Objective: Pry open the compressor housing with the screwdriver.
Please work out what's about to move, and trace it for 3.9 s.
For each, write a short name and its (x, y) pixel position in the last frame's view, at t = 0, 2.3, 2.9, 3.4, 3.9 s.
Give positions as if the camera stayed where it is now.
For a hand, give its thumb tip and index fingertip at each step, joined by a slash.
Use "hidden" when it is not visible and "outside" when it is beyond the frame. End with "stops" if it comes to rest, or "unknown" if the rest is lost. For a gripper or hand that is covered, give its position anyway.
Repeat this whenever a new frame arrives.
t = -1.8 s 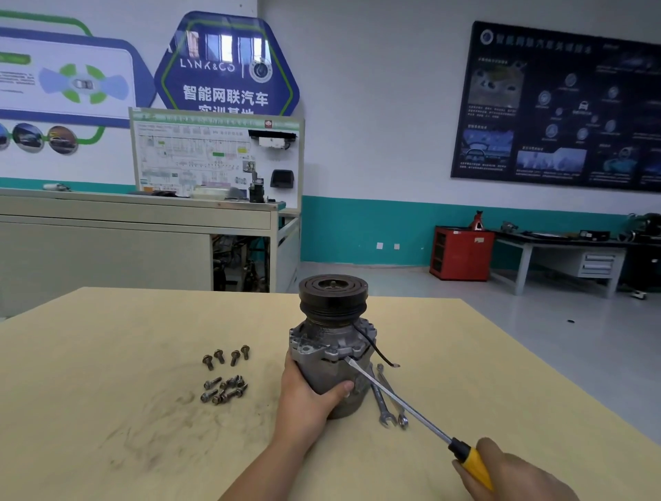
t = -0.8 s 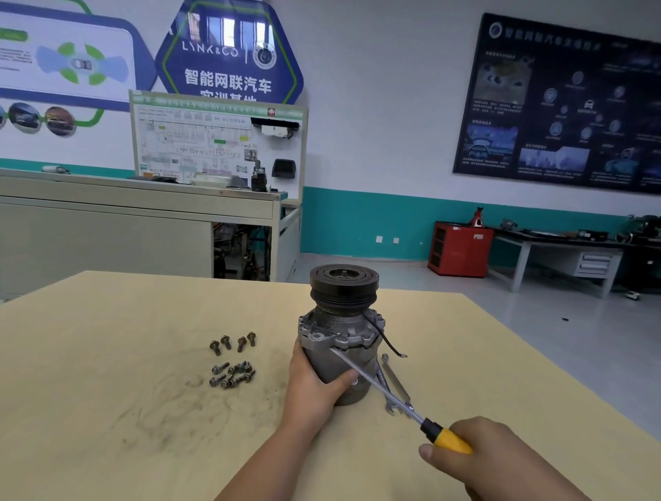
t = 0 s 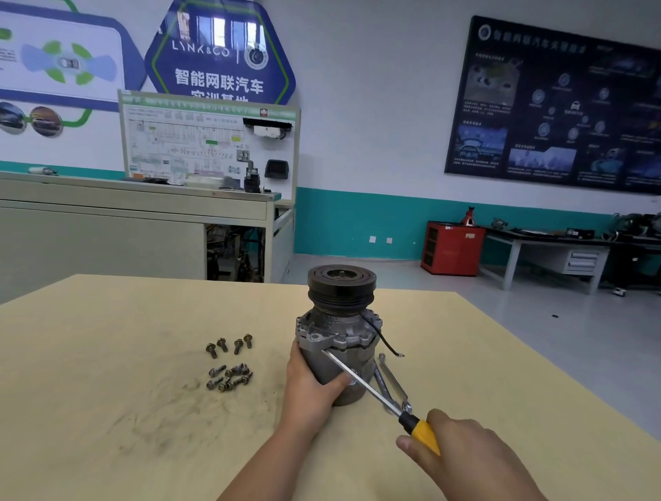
yellow-handled flathead screwdriver: (408, 420) (313, 440) (311, 471) (315, 473) (319, 475)
left hand: (353, 371)/(313, 329) (340, 372)/(295, 327) stops
right hand: (386, 420)/(423, 424) (305, 414)/(291, 445) (267, 485)/outside unknown

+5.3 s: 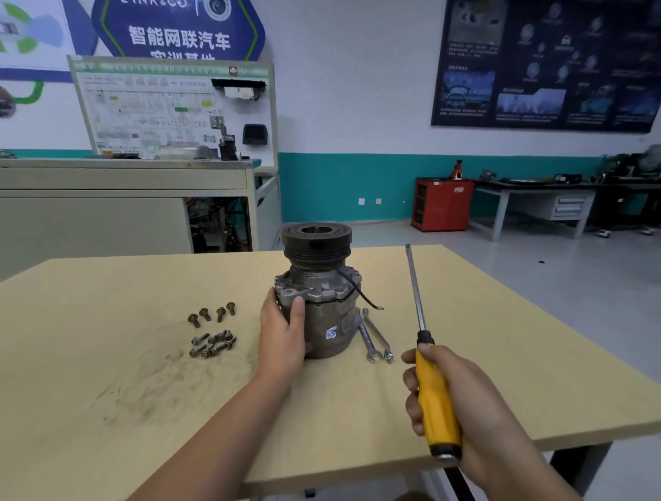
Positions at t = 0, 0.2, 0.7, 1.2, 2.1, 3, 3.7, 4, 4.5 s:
yellow-handled flathead screwdriver: (424, 337) (405, 313) (394, 312) (380, 317) (368, 301) stops
gray metal compressor housing: (322, 326) (319, 325) (311, 320) (311, 314) (312, 319) (311, 325) stops
left hand: (300, 294)/(285, 282) (287, 290)/(288, 279) (271, 258)/(281, 253) (301, 297)/(260, 248) (300, 302)/(277, 268) stops
right hand: (410, 349)/(398, 365) (394, 331)/(386, 337) (394, 328)/(400, 330) (373, 299)/(388, 301) (335, 304)/(334, 267) (336, 301)/(330, 267) (328, 303)/(329, 271) stops

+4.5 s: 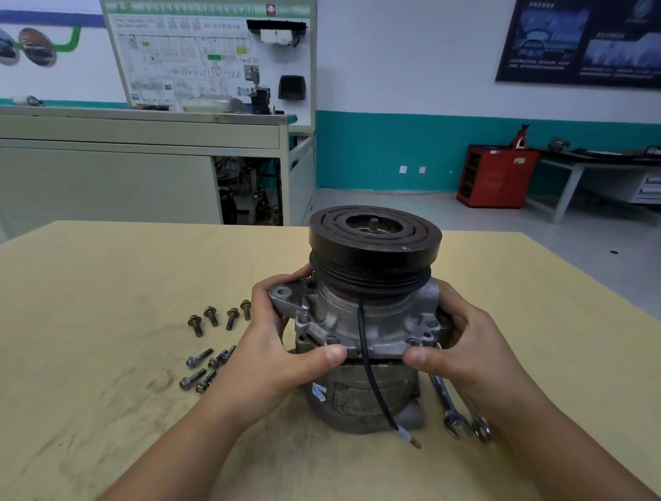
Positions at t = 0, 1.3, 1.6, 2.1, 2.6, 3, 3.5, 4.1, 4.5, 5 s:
yellow-handled flathead screwdriver: (491, 381) (491, 381) (508, 395) outside outside outside outside outside (523, 378) (497, 378)
left hand: (348, 361)/(311, 278) (332, 388)/(280, 254) (332, 403)/(316, 297) (352, 365)/(314, 304) (332, 329)/(281, 263) (423, 311)/(315, 167) (414, 303)/(324, 178) (414, 305)/(325, 169) (410, 308)/(326, 169) (415, 315)/(321, 166)
right hand: (402, 361)/(393, 285) (464, 368)/(476, 349) (482, 394)/(500, 395) outside outside outside (658, 397)/outside (654, 408)/outside (527, 379)/(545, 388) (482, 328)/(471, 274)

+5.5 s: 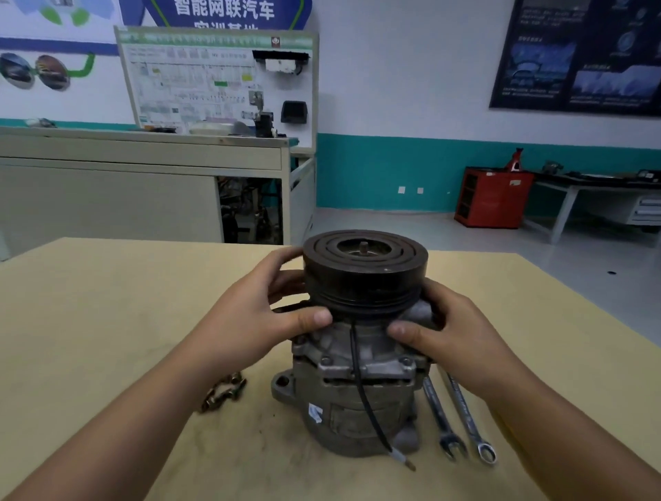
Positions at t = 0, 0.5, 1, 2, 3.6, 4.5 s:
compressor front cover with black pulley: (362, 306) (369, 307) (381, 298) (383, 198) (319, 278) (326, 299)
left hand: (343, 326)/(319, 248) (362, 341)/(355, 286) (356, 331)/(364, 280) (362, 158)/(364, 167) (293, 260)/(323, 296) (291, 258)/(297, 314)
right hand: (387, 332)/(380, 281) (381, 338)/(382, 291) (396, 374)/(389, 287) (400, 220)/(408, 164) (335, 270)/(351, 273) (350, 275)/(349, 315)

